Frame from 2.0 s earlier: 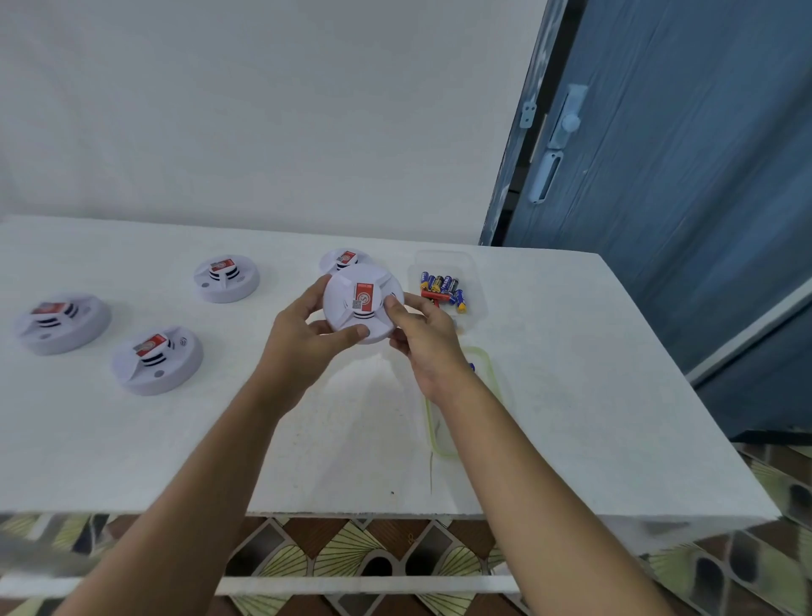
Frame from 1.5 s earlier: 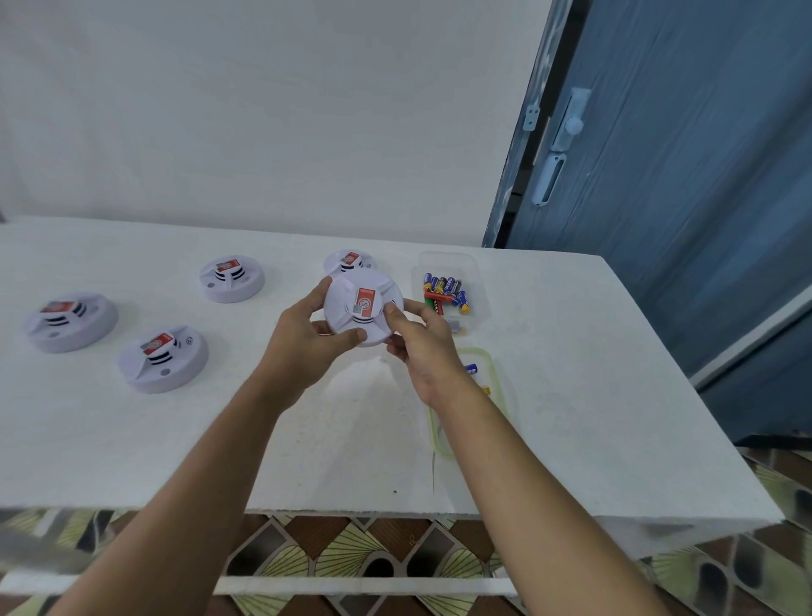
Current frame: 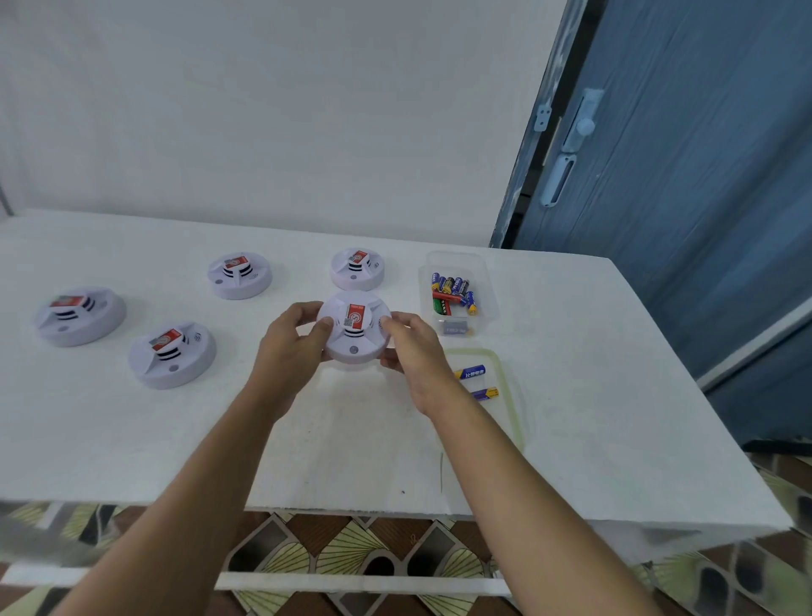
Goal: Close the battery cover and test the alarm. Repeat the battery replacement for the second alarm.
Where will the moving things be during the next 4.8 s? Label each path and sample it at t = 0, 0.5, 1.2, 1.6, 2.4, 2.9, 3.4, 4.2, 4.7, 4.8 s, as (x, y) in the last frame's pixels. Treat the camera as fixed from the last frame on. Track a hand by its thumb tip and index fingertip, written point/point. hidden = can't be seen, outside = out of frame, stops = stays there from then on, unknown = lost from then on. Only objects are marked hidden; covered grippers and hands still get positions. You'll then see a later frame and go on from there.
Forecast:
round white smoke alarm: (354, 326) (343, 336) stops
round white smoke alarm: (358, 268) (358, 268) (358, 268) (358, 268) (351, 258) (361, 250) (399, 292) (414, 319) (418, 326) (420, 326)
white plastic cover plate: hidden hidden hidden hidden hidden hidden (399, 281) (406, 317) (410, 323) (412, 324)
left hand: (328, 317)/(326, 307) (319, 325)/(314, 315) (312, 313)/(309, 317) (326, 280)/(322, 280) (343, 265)/(332, 271) (361, 279)/(338, 248) (357, 320)/(372, 295) (415, 320)/(401, 287) (414, 325)/(403, 297) (415, 325)/(406, 299)
right hand: (383, 320)/(380, 319) (375, 338)/(371, 354) (368, 335)/(368, 329) (370, 300)/(375, 278) (368, 282)/(365, 279) (391, 261)/(388, 251) (439, 268)/(396, 277) (426, 285)/(391, 294) (422, 284)/(401, 296) (423, 284)/(406, 295)

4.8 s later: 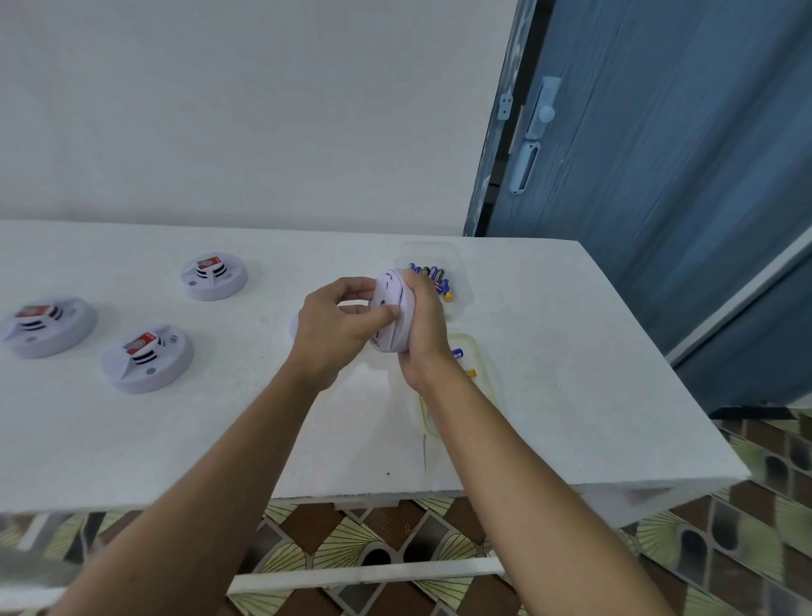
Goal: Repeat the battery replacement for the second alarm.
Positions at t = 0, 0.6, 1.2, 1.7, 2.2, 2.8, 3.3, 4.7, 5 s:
round white smoke alarm: (395, 311) (439, 312) (463, 325) (458, 325) (471, 320) (477, 327) (484, 324) (506, 331) (503, 326)
white plastic cover plate: (387, 310) (377, 362) (372, 374) hidden hidden (361, 382) stops
black AA battery: hidden (421, 329) (445, 337) (437, 340) (446, 333) (455, 337) (466, 341) hidden hidden
black AA battery: hidden (427, 322) (453, 331) (446, 333) (455, 327) (464, 331) (473, 335) (488, 339) (484, 337)
left hand: (390, 311)/(380, 287) (391, 353)/(372, 336) (383, 385)/(351, 364) (432, 342)/(425, 319) (461, 337)/(446, 310) (478, 349)/(450, 320) (477, 323)/(454, 312) (480, 343)/(474, 304) (488, 347)/(475, 305)
right hand: (396, 271)/(381, 284) (455, 281)/(430, 285) (487, 298)/(461, 298) (479, 297)/(450, 300) (494, 293)/(459, 293) (502, 298)/(474, 301) (510, 297)/(477, 292) (533, 304)/(508, 303) (527, 299)/(499, 292)

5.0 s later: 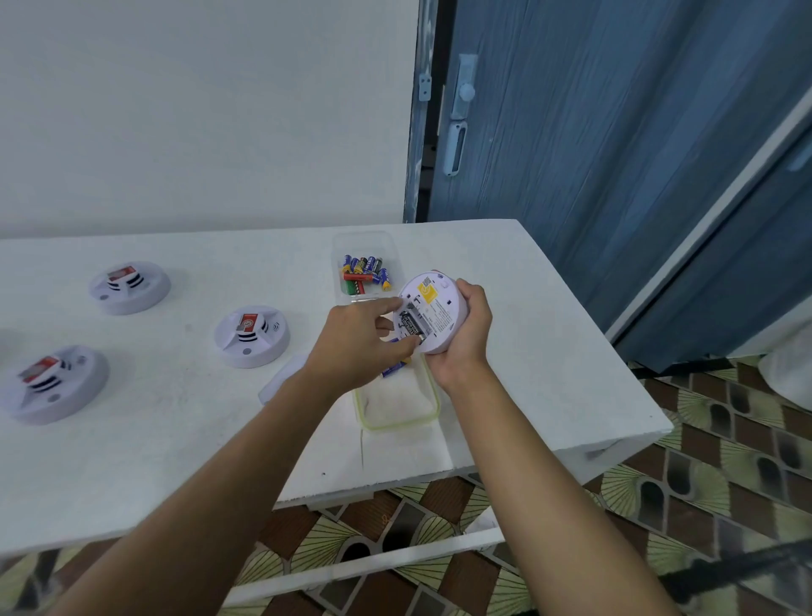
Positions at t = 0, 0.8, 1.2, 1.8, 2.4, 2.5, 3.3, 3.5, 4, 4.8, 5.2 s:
round white smoke alarm: (430, 311) (424, 309) (432, 304) (432, 304) (447, 290) (450, 285) (457, 267) (457, 268) (455, 274) (436, 288) (434, 296)
black AA battery: (412, 324) (409, 325) (416, 317) (388, 310) (378, 337) stops
blue and yellow AA battery: hidden hidden hidden hidden hidden hidden hidden hidden (423, 248) (418, 284) (417, 300)
left hand: (415, 334)/(401, 292) (409, 332)/(402, 334) (410, 320)/(416, 308) (381, 323)/(384, 311) (364, 319)/(374, 322) (365, 302)/(376, 309) (385, 285)/(374, 278) (387, 283)/(377, 267) (409, 246)/(428, 244) (410, 268)/(413, 265) (412, 278)/(413, 276)
right hand: (451, 282)/(424, 277) (440, 281)/(424, 287) (444, 276)/(431, 272) (444, 272)/(434, 267) (472, 268)/(456, 268) (476, 266)/(459, 266) (481, 251)/(465, 250) (482, 251)/(463, 248) (485, 257)/(461, 251) (462, 266)/(434, 263) (456, 278)/(432, 275)

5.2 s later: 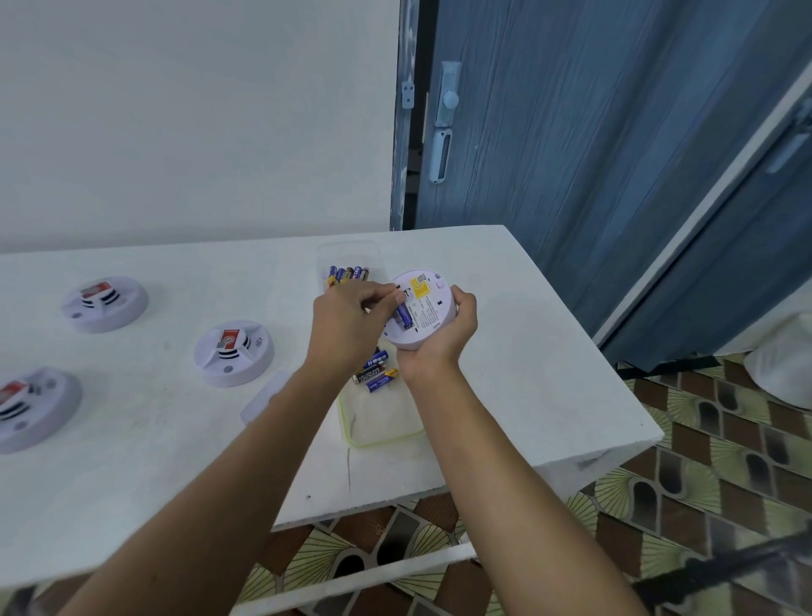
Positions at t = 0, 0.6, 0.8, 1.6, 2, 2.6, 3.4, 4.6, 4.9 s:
round white smoke alarm: (420, 309) (423, 305) (424, 303) (430, 297) (434, 305) (440, 288) (431, 286) stops
blue and yellow AA battery: (402, 314) (408, 314) (410, 314) (419, 310) (421, 310) (428, 292) stops
blue and yellow AA battery: hidden hidden hidden hidden hidden hidden hidden (379, 293) (382, 266)
left hand: (397, 291)/(398, 288) (399, 291)/(401, 291) (399, 291)/(404, 293) (413, 297)/(410, 291) (409, 290)/(405, 318) (354, 297)/(364, 303) (373, 292)/(372, 296) (379, 295)/(370, 297) (385, 254)/(387, 247)
right hand: (442, 290)/(418, 287) (445, 281)/(421, 279) (446, 278)/(421, 275) (454, 272)/(428, 268) (457, 279)/(434, 281) (464, 269)/(445, 270) stops

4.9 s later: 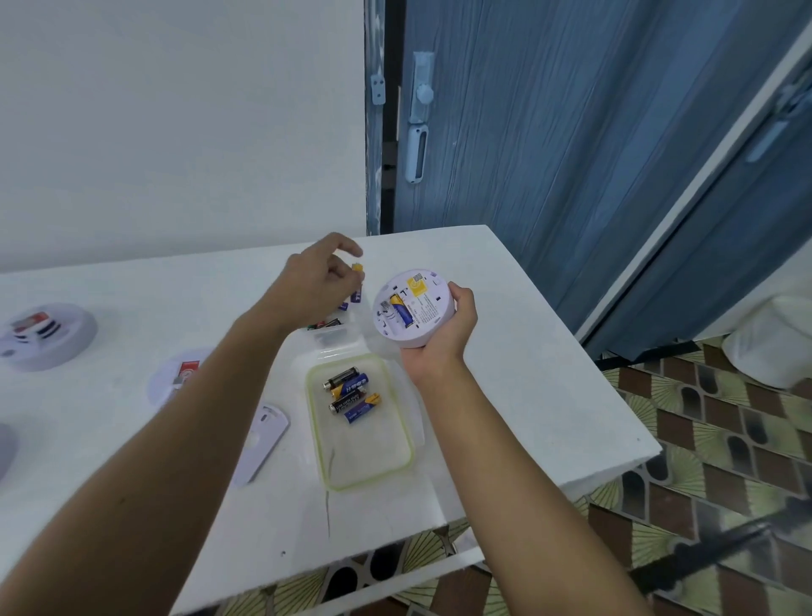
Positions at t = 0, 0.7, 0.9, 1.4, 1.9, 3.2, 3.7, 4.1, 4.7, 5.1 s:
round white smoke alarm: (414, 306) (413, 312) (407, 313) (385, 321) (355, 341) (306, 342) (301, 341) stops
white plastic cover plate: (259, 442) (259, 442) (259, 442) (259, 442) (259, 442) (239, 356) (267, 350) (265, 340) (277, 335) (280, 339)
blue and yellow AA battery: (402, 310) (398, 314) (391, 318) (370, 327) (340, 348) (294, 361) hidden hidden hidden hidden
blue and yellow AA battery: (357, 283) (387, 320) (379, 323) (359, 336) (331, 356) (287, 373) hidden hidden hidden hidden
left hand: (359, 270)/(361, 262) (387, 333)/(387, 332) (380, 338)/(381, 333) (367, 355)/(360, 344) (320, 374)/(315, 373) (262, 370)/(223, 305) (292, 368)/(253, 304) (288, 353)/(243, 295) (300, 343)/(261, 296) (303, 351)/(266, 302)
right hand: (441, 284)/(421, 282) (438, 288)/(406, 285) (431, 289)/(403, 289) (411, 291)/(380, 295) (381, 311)/(349, 313) (324, 310)/(289, 306) (320, 305)/(283, 304) (319, 301)/(280, 301) (319, 301)/(284, 308) (321, 300)/(282, 301)

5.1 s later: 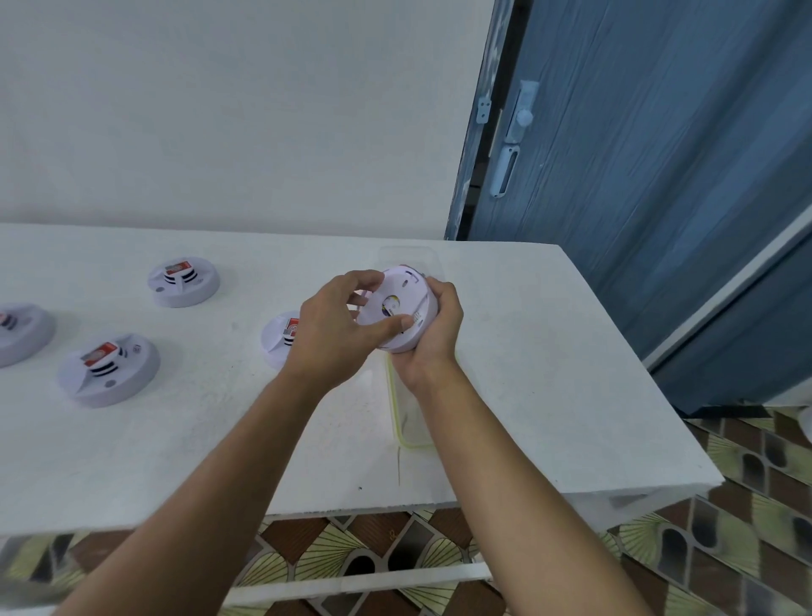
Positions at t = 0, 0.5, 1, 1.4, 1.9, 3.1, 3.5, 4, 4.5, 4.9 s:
round white smoke alarm: (400, 309) (400, 307) (396, 308) (398, 313) (401, 313) (399, 312) (399, 317) (394, 316) (372, 299) (349, 296)
left hand: (408, 316)/(381, 273) (403, 322)/(376, 286) (400, 322)/(378, 285) (400, 322)/(375, 290) (393, 318)/(382, 293) (402, 321)/(379, 281) (403, 332)/(381, 286) (397, 309)/(388, 292) (357, 299)/(370, 292) (326, 282)/(342, 284)
right hand: (422, 280)/(390, 276) (421, 279)/(391, 276) (415, 277)/(384, 283) (415, 280)/(386, 287) (419, 284)/(385, 288) (411, 277)/(380, 285) (414, 283)/(378, 291) (412, 277)/(382, 289) (394, 286)/(383, 289) (378, 295)/(369, 292)

